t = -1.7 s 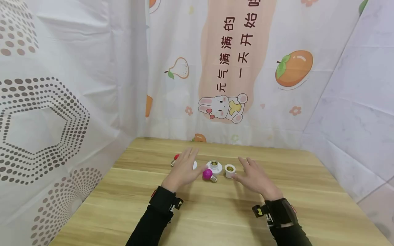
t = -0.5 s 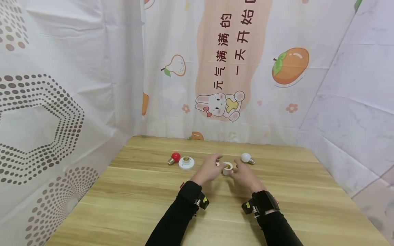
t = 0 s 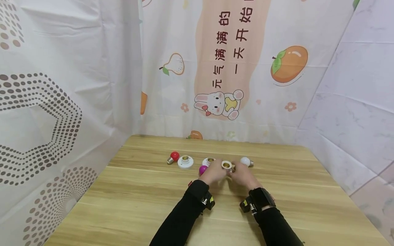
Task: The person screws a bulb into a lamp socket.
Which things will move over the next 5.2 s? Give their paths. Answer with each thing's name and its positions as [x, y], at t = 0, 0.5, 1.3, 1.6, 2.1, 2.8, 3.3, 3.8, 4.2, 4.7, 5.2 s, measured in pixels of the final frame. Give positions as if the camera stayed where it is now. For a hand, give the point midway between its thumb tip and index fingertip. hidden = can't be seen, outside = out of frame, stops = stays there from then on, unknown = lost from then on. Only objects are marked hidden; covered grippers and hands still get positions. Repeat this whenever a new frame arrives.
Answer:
white plug-in lamp socket: [227, 167] [228, 168] [226, 161] [225, 158] [221, 152] [213, 148] [200, 141] [191, 139] [190, 138] [191, 140] [192, 141]
left hand: [230, 169] [230, 174] [230, 164] [229, 160] [226, 153] [218, 146] [204, 139] [196, 136] [195, 136] [196, 137] [198, 138]
right hand: [233, 170] [233, 172] [230, 166] [229, 162] [226, 156] [219, 154] [217, 154] [209, 163] [205, 173] [206, 173] [214, 175]

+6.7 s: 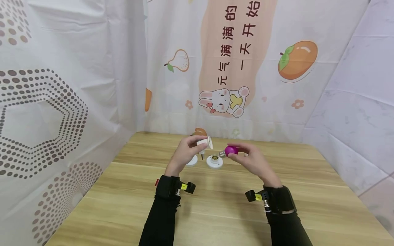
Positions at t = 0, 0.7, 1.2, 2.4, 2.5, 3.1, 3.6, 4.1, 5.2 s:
white plug-in lamp socket: [205, 144] [207, 145] [210, 146] [211, 148] [212, 148] [213, 150] [214, 152] [214, 152] [211, 148]
left hand: [210, 142] [212, 142] [216, 145] [219, 148] [219, 148] [220, 149] [221, 151] [222, 151] [219, 148]
right hand: [232, 151] [238, 146] [232, 147] [228, 148] [228, 148] [229, 146] [231, 148] [232, 144] [229, 152]

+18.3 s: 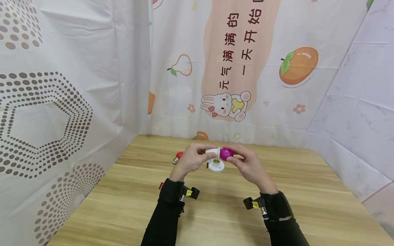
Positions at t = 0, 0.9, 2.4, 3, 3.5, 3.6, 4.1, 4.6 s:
white plug-in lamp socket: [213, 153] [214, 154] [218, 152] [223, 155] [227, 159] [229, 161] [235, 172] [236, 178]
magenta bulb: [227, 154] [227, 154] [221, 142] [223, 145] [228, 151] [229, 153] [235, 165] [237, 170]
left hand: [221, 153] [222, 154] [222, 151] [228, 154] [233, 161] [234, 162] [238, 174] [239, 180]
right hand: [228, 154] [229, 153] [225, 154] [227, 157] [231, 163] [233, 165] [240, 175] [243, 182]

